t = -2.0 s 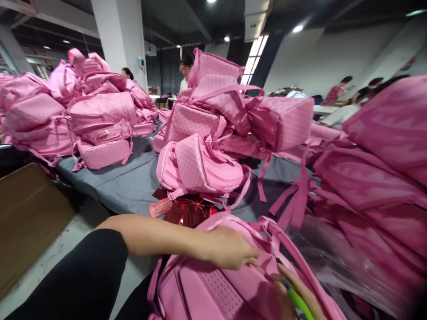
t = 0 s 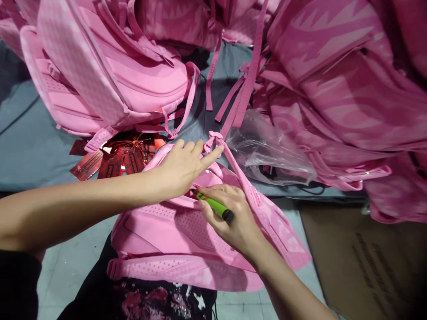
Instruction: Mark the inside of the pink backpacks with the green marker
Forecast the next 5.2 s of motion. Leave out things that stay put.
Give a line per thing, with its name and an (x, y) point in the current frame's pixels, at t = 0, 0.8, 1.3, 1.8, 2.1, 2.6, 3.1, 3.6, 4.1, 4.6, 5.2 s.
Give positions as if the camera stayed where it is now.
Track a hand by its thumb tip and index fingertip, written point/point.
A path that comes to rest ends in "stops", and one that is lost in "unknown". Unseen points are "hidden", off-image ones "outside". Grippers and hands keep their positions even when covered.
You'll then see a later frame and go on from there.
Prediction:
green marker: (216, 206) (209, 202) (208, 202) (208, 200) (210, 202) (198, 206) (200, 206) (178, 196) (176, 194) (178, 192) (180, 194)
pink backpack: (197, 227) (188, 223) (186, 223) (191, 223) (194, 227) (207, 232) (207, 231) (201, 224) (198, 219) stops
left hand: (193, 175)/(221, 147) (191, 173)/(219, 146) (191, 174)/(217, 145) (191, 170)/(216, 145) (181, 181)/(209, 143) (169, 179)/(201, 150) (154, 175)/(189, 145) (155, 171)/(187, 143) (155, 171)/(186, 143) (153, 170)/(186, 143) (154, 166)/(186, 143)
right hand: (203, 202)/(198, 193) (197, 195)/(195, 188) (193, 194)/(193, 187) (195, 192)/(193, 187) (197, 193)/(196, 189) (189, 199)/(186, 191) (187, 199)/(183, 190) (168, 192)/(165, 182) (165, 190)/(162, 181) (170, 190)/(167, 183) (169, 188)/(167, 184)

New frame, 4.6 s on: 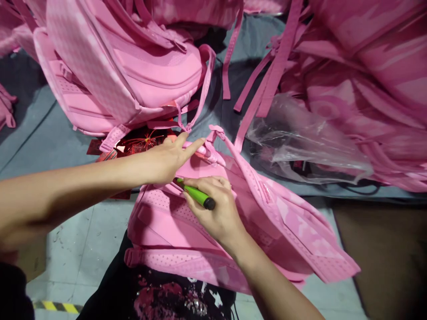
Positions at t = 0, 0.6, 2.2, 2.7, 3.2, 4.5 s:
green marker: (196, 195) (199, 198) (193, 188) (271, 176) (331, 167) (362, 178)
pink backpack: (217, 222) (217, 223) hidden (218, 217) (222, 223) (257, 259)
right hand: (187, 193)/(184, 186) (187, 191)/(184, 187) (177, 191)/(180, 187) (309, 162)/(316, 166) (330, 170)/(333, 168) (357, 163)/(341, 181)

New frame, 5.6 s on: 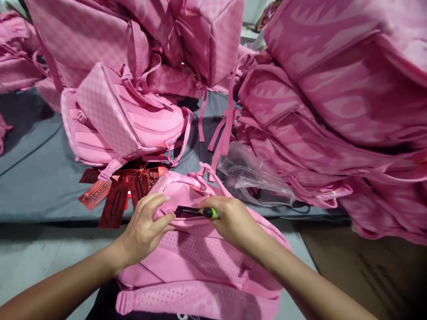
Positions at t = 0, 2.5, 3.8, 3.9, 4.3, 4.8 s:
green marker: (209, 212) hidden (320, 144) (306, 150) (188, 186) (171, 195)
pink backpack: (123, 116) (123, 116) (133, 122) (129, 122) stops
left hand: (166, 222)/(173, 216) outside (167, 135)/(155, 113) (135, 128)/(103, 108) (121, 112)/(96, 99) (146, 170)/(154, 172)

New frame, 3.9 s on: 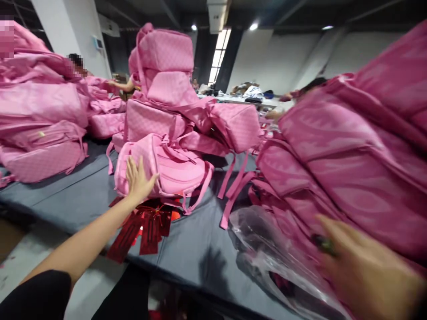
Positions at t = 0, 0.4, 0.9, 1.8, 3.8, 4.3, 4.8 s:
green marker: (324, 244) (193, 241) (174, 245) (179, 257) (160, 292) (184, 266) (209, 283)
pink backpack: (159, 169) (160, 168) (158, 169) (158, 169) (164, 249) (129, 271) (159, 269)
bunch of red tags: (143, 228) (143, 228) (142, 230) hidden (77, 178) stops
left hand: (161, 176)/(145, 160) (155, 163)/(143, 152) (159, 211)/(165, 214) unknown
right hand: (298, 245)/(290, 217) (191, 240)/(188, 229) (169, 237)/(173, 232) (173, 249)/(175, 246) (161, 297)/(163, 277) (170, 255)/(180, 238) (198, 275)/(204, 257)

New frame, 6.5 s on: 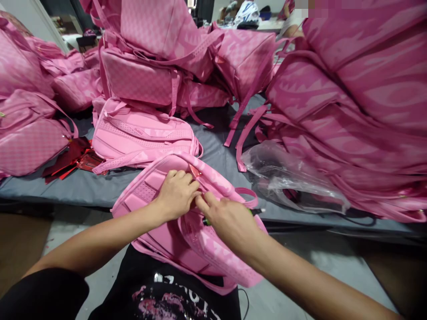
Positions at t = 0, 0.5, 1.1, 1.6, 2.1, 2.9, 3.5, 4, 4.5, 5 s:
green marker: (207, 220) (212, 217) (217, 214) (252, 218) (221, 199) (216, 207) (214, 205) (215, 204) (243, 207) (221, 226)
pink backpack: (187, 218) (168, 192) (164, 204) (163, 191) (166, 187) (164, 183) (165, 182) (170, 195) (185, 208) (198, 231)
left hand: (198, 191)/(193, 191) (202, 188)/(180, 174) (198, 205)/(190, 191) (190, 186)/(188, 175) (188, 192)/(187, 193) (187, 193)/(185, 194) (187, 192)/(186, 193) (188, 186)/(187, 187) (209, 198)/(196, 190) (192, 190)/(203, 161)

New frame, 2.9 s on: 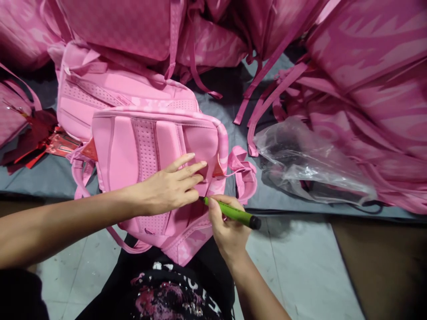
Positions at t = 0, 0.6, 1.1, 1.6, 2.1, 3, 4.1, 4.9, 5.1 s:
green marker: (232, 212) (228, 210) (229, 207) (314, 258) (247, 253) (249, 221) (240, 211) (236, 207) (238, 208)
pink backpack: (160, 178) (160, 177) (168, 194) (195, 233) (207, 244) (213, 239) (216, 227) (209, 223) (210, 222)
left hand: (192, 192)/(188, 192) (192, 191)/(189, 190) (194, 183)/(192, 183) (242, 230)/(214, 206) (199, 189)/(219, 150) (219, 180)/(249, 158) (214, 172)/(245, 146) stops
right hand: (209, 199)/(207, 198) (209, 198)/(207, 198) (208, 198)/(209, 199) (247, 237)/(255, 187) (220, 237)/(215, 227) (234, 222)/(223, 218) (228, 204)/(221, 199) (224, 199)/(222, 196) (223, 199)/(221, 196)

